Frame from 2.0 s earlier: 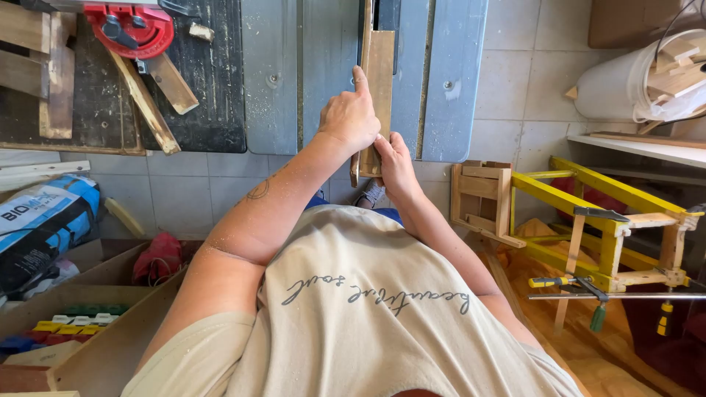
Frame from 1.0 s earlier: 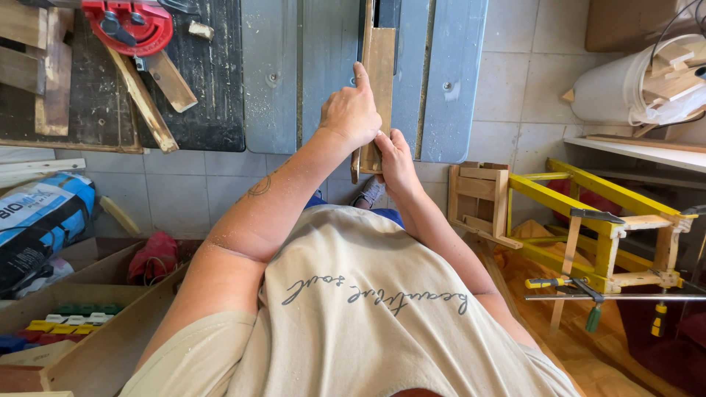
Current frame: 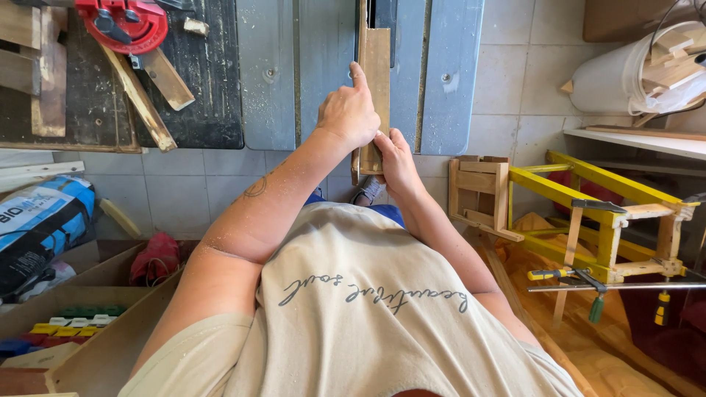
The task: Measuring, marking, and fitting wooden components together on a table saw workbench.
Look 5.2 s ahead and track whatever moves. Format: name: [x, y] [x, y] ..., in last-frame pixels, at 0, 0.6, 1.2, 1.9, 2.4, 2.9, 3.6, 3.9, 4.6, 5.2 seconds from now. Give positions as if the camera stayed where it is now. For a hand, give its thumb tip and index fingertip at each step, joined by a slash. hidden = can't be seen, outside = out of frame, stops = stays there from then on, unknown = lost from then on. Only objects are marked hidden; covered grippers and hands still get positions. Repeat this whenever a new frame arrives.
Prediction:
L-shaped wooden piece with a dark knot: [374, 86] [377, 81] [378, 80] [378, 77] [379, 75] [379, 72] [289, 123] [248, 151] [202, 154] [182, 146]
left hand: [365, 115]/[352, 64] [368, 108]/[354, 58] [366, 106]/[354, 56] [366, 99]/[355, 51] [367, 97]/[354, 49] [367, 95]/[354, 47] [258, 173]/[256, 131] [239, 195]/[241, 155] [194, 201]/[196, 161] [164, 183]/[161, 144]
right hand: [376, 131]/[384, 144] [379, 126]/[386, 139] [379, 124]/[386, 137] [379, 119]/[387, 132] [379, 117]/[388, 130] [379, 115]/[388, 128] [322, 143]/[319, 125] [256, 144]/[257, 114] [212, 117]/[215, 109] [209, 106]/[213, 119]

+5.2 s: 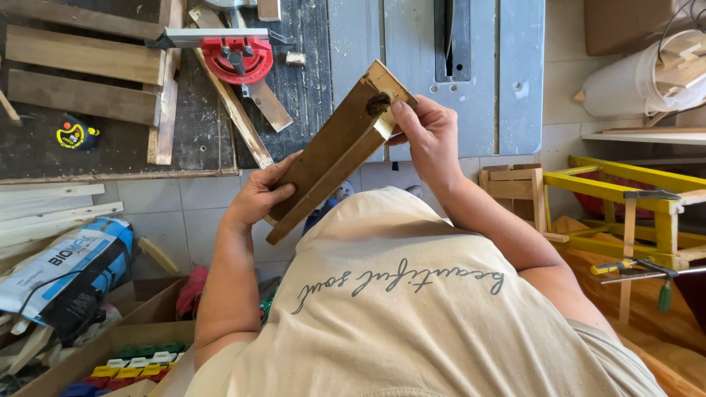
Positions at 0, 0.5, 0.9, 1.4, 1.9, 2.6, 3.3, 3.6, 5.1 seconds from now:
L-shaped wooden piece with a dark knot: [336, 149] [340, 152] [350, 156] [375, 165] [387, 168] [408, 155] [380, 176] [356, 179] [293, 172]
left hand: [296, 190]/[296, 154] [297, 189]/[301, 156] [321, 196]/[334, 171] [353, 202]/[363, 174] [359, 203]/[367, 175] [354, 191]/[355, 159] [342, 201]/[350, 178] [335, 210]/[340, 212] [263, 227]/[213, 199]
right hand: [397, 104]/[389, 117] [408, 119]/[393, 112] [420, 122]/[412, 111] [455, 121]/[447, 118] [464, 119]/[458, 129] [484, 119]/[467, 121] [491, 128]/[473, 96] [449, 135]/[446, 131] [371, 139]/[377, 125]

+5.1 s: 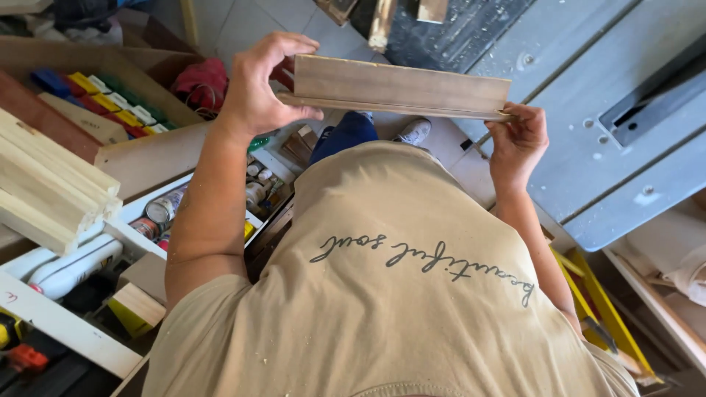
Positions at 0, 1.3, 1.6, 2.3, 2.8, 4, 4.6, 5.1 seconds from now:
L-shaped wooden piece with a dark knot: [399, 88] outside [316, 18] outside outside outside outside outside
left hand: [330, 119]/[311, 50] outside [256, 47]/outside outside outside unknown
right hand: [488, 120]/[509, 115] [355, 42]/[378, 34] [360, 37]/[379, 25] outside outside outside outside outside

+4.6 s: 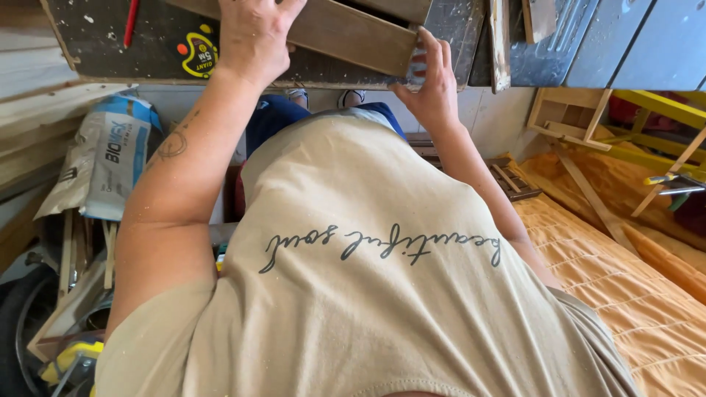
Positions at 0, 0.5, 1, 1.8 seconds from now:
L-shaped wooden piece with a dark knot: [303, 22] [304, 23] [315, 36] [296, 28]
right hand: [392, 83]/[421, 31] [401, 80]/[426, 34] [401, 85]/[432, 37] [390, 83]/[405, 27]

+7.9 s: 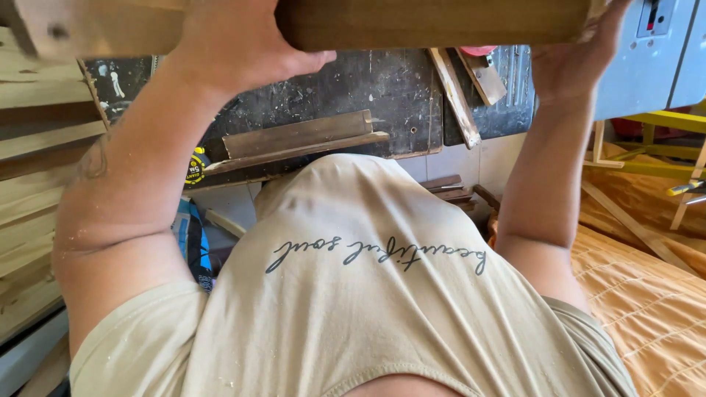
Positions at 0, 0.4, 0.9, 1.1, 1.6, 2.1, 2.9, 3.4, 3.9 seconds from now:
slatted wooden frame: [254, 11] [333, 17] [356, 45] [364, 43] [358, 61] [353, 59] [349, 61] [348, 62] [347, 46]
L-shaped wooden rail: [408, 24] [365, 43] [372, 79] [374, 72] [371, 94] [356, 100] [349, 106] [349, 117] [341, 121]
right hand: [626, 5]/outside [493, 58]/[482, 51] [469, 74]/[468, 59] [474, 66]/[473, 51] [474, 79]/[463, 78] [469, 84]/[439, 86] [426, 137]/[424, 114] [426, 153]/[427, 128] [415, 171]/[417, 145]

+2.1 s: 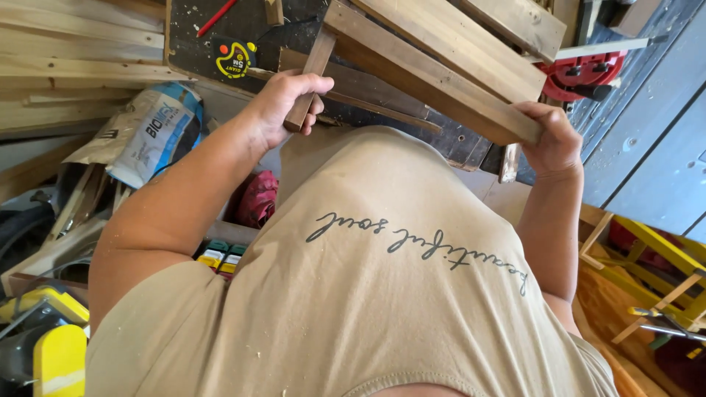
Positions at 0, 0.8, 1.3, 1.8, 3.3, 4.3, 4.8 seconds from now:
slatted wooden frame: [452, 35] [447, 34] [451, 33] [459, 17] [299, 47] [297, 31] [283, 9]
L-shaped wooden rail: [432, 77] [416, 82] [412, 92] [406, 90] [389, 85] [414, 99] [431, 97]
left hand: [330, 84]/[326, 88] [333, 81]/[322, 91] [334, 78]/[324, 89] [345, 74]/[342, 81] [308, 67]/[324, 89] [302, 61]/[310, 81] [299, 52]/[295, 58]
right hand: [542, 119]/[510, 108] [473, 149]/[481, 127] [467, 163]/[479, 141] [450, 174]/[464, 151] [447, 147]/[436, 128] [455, 162]/[486, 143] [464, 161]/[513, 150]

